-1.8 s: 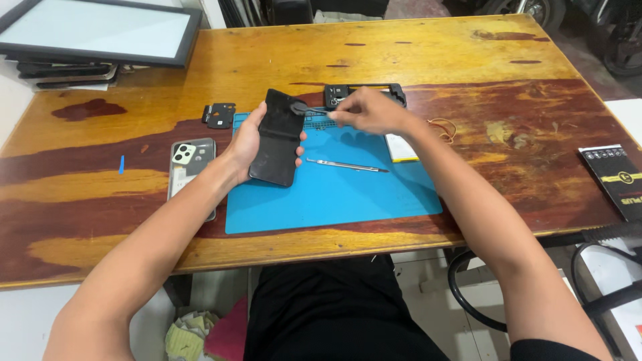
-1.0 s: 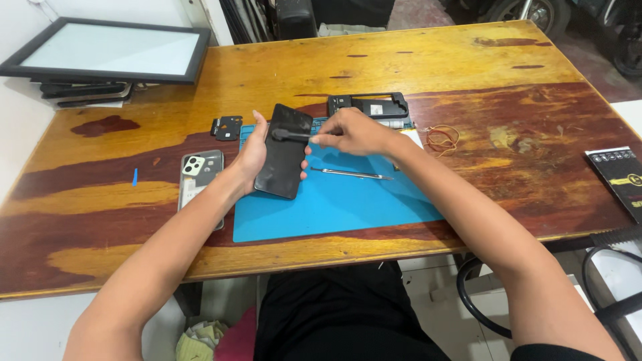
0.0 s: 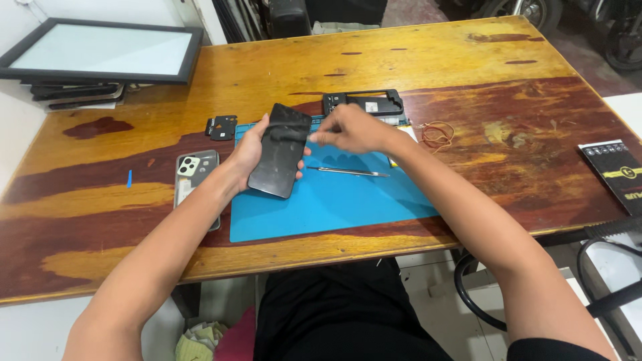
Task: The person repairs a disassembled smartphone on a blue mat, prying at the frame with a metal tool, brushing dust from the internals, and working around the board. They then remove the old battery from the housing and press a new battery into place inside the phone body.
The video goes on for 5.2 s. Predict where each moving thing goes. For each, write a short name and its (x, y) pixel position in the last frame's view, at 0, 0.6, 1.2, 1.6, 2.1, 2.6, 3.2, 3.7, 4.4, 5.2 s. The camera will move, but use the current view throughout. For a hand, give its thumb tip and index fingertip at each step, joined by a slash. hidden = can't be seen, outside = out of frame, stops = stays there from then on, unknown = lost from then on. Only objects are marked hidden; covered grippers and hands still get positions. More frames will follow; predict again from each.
black smartphone body with exposed internals: (280, 151) (277, 148) (278, 146) (275, 143) (272, 139) (271, 134) stops
black cleaning brush: (309, 134) (303, 126) (309, 140) (306, 140) (310, 138) (300, 136) (297, 148) (313, 145) (301, 148) (301, 161)
left hand: (266, 111)/(305, 132) (243, 97)/(301, 123) (247, 96)/(300, 120) (251, 100)/(299, 120) (244, 101)/(297, 121) (241, 103)/(287, 107) (241, 101)/(286, 107) (242, 104)/(289, 112) (240, 104)/(288, 113) (244, 100)/(289, 110)
right hand: (314, 142)/(320, 143) (304, 129)/(314, 132) (310, 143)/(323, 148) (311, 143)/(325, 145) (314, 139)/(322, 141) (304, 139)/(315, 143) (300, 152)/(304, 152) (315, 147)/(325, 150) (309, 149)/(322, 150) (306, 161)/(321, 161)

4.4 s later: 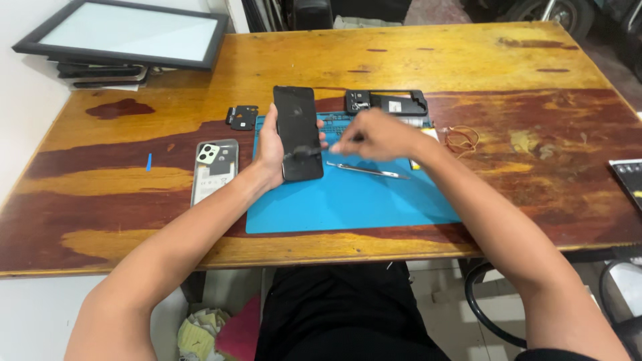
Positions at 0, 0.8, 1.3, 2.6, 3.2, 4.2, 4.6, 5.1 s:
black cleaning brush: (329, 148) (328, 162) (342, 159) (335, 159) (324, 161) (314, 155) (325, 153) (343, 155)
right hand: (337, 151)/(349, 152) (334, 162)/(347, 163) (350, 160)/(367, 161) (341, 162)/(357, 165) (335, 159)/(365, 158) (313, 159)/(327, 155) (324, 156)/(341, 158) (343, 160)/(371, 160)

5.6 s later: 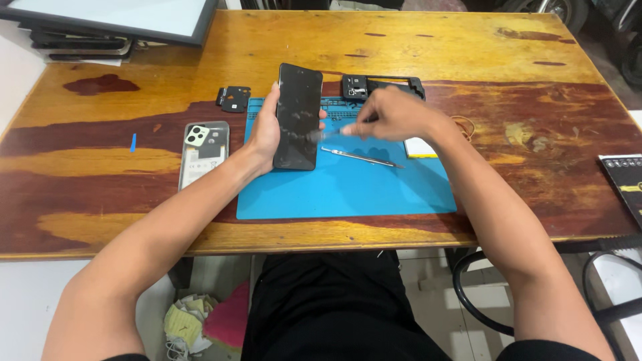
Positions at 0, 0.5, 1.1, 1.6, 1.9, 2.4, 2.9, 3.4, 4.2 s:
black cleaning brush: (340, 132) (335, 125) (312, 126) (320, 115) (335, 111) (353, 108) (342, 99) (327, 99) (335, 97)
left hand: (275, 83)/(319, 97) (275, 81)/(318, 96) (276, 79)/(316, 91) (280, 75)/(327, 99) (281, 77)/(326, 98) (289, 80)/(334, 103) (289, 81)/(332, 99) (286, 78)/(328, 97) (288, 80)/(327, 103)
right hand: (341, 137)/(359, 140) (333, 133)/(352, 135) (311, 131)/(325, 120) (324, 119)/(346, 120) (340, 113)/(356, 112) (356, 115)/(374, 113) (342, 109)/(359, 110) (330, 106)/(357, 114) (335, 106)/(363, 111)

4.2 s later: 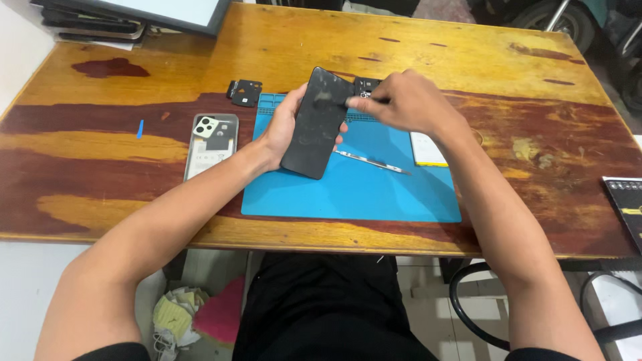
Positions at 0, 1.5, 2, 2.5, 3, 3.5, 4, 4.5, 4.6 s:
black smartphone body with exposed internals: (318, 123) (318, 132) (319, 132) (321, 131) (312, 122) (292, 93) (292, 106) (291, 96) (296, 98)
black cleaning brush: (350, 101) (379, 104) (353, 94) (359, 94) (356, 103) (364, 111) (348, 142) (363, 128) (363, 127)
thin metal pry tool: (372, 161) (372, 161) (372, 161) (372, 161) (372, 161) (372, 161) (384, 159) (389, 151) (389, 151)
left hand: (305, 81)/(342, 106) (309, 88)/(346, 114) (309, 88)/(345, 116) (313, 87)/(349, 117) (302, 79)/(340, 106) (304, 71)/(313, 63) (325, 116)/(284, 72) (305, 70)/(286, 69) (303, 71)/(294, 70)
right hand: (349, 110)/(377, 117) (378, 109)/(391, 114) (354, 97)/(379, 119) (364, 100)/(386, 126) (361, 109)/(388, 121) (363, 120)/(398, 126) (363, 156)/(364, 141) (373, 138)/(378, 125) (375, 139)/(379, 124)

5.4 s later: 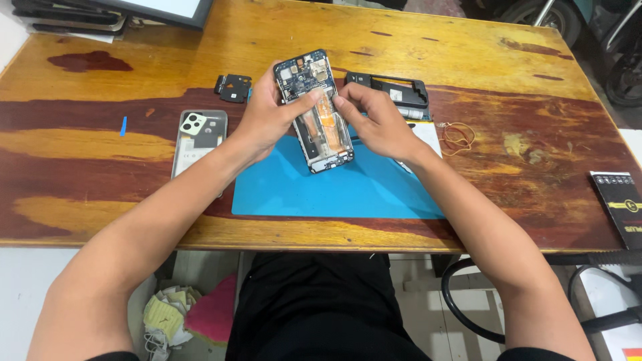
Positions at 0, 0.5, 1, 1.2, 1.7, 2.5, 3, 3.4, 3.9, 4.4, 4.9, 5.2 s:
black smartphone body with exposed internals: (314, 111) (311, 127) (308, 126) (305, 124) (305, 124) (301, 129) (305, 132) (306, 135) (306, 139) stops
left hand: (318, 93)/(310, 74) (320, 91)/(317, 79) (318, 90)/(314, 76) (315, 88)/(313, 76) (314, 86)/(312, 79) (319, 96)/(312, 88) (321, 100)/(311, 96) (319, 97)/(309, 94) (323, 104)/(310, 99) (324, 109)/(311, 98) (326, 108)/(314, 99) (329, 107)/(315, 97)
right hand: (335, 102)/(338, 113) (337, 101)/(334, 105) (337, 105)/(332, 104) (334, 105)/(329, 104) (334, 105)/(326, 100) (330, 113)/(325, 108) (332, 114)/(330, 113) (332, 115)/(330, 116) (332, 107)/(330, 120) (333, 111)/(334, 126) stops

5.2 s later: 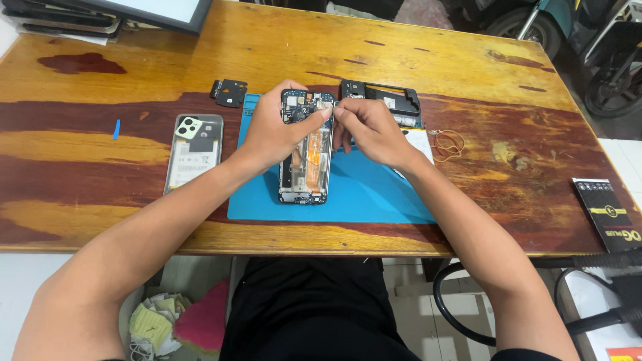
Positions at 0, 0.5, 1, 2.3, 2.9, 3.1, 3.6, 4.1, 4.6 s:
black smartphone body with exposed internals: (306, 147) (306, 148) (307, 147) (305, 149) (306, 146) (308, 147) (320, 124) (303, 211) (305, 199)
left hand: (328, 113)/(313, 103) (328, 117)/(312, 106) (328, 115)/(313, 104) (325, 111)/(312, 109) (326, 110)/(312, 108) (322, 107)/(307, 112) (308, 96)/(306, 99) (307, 97)/(297, 103) (310, 111)/(299, 109)
right hand: (336, 109)/(335, 130) (336, 113)/(334, 131) (337, 111)/(334, 130) (330, 116)/(330, 133) (331, 117)/(331, 132) (328, 113)/(329, 128) (319, 159)/(331, 95) (313, 245)/(276, 185) (313, 229)/(289, 173)

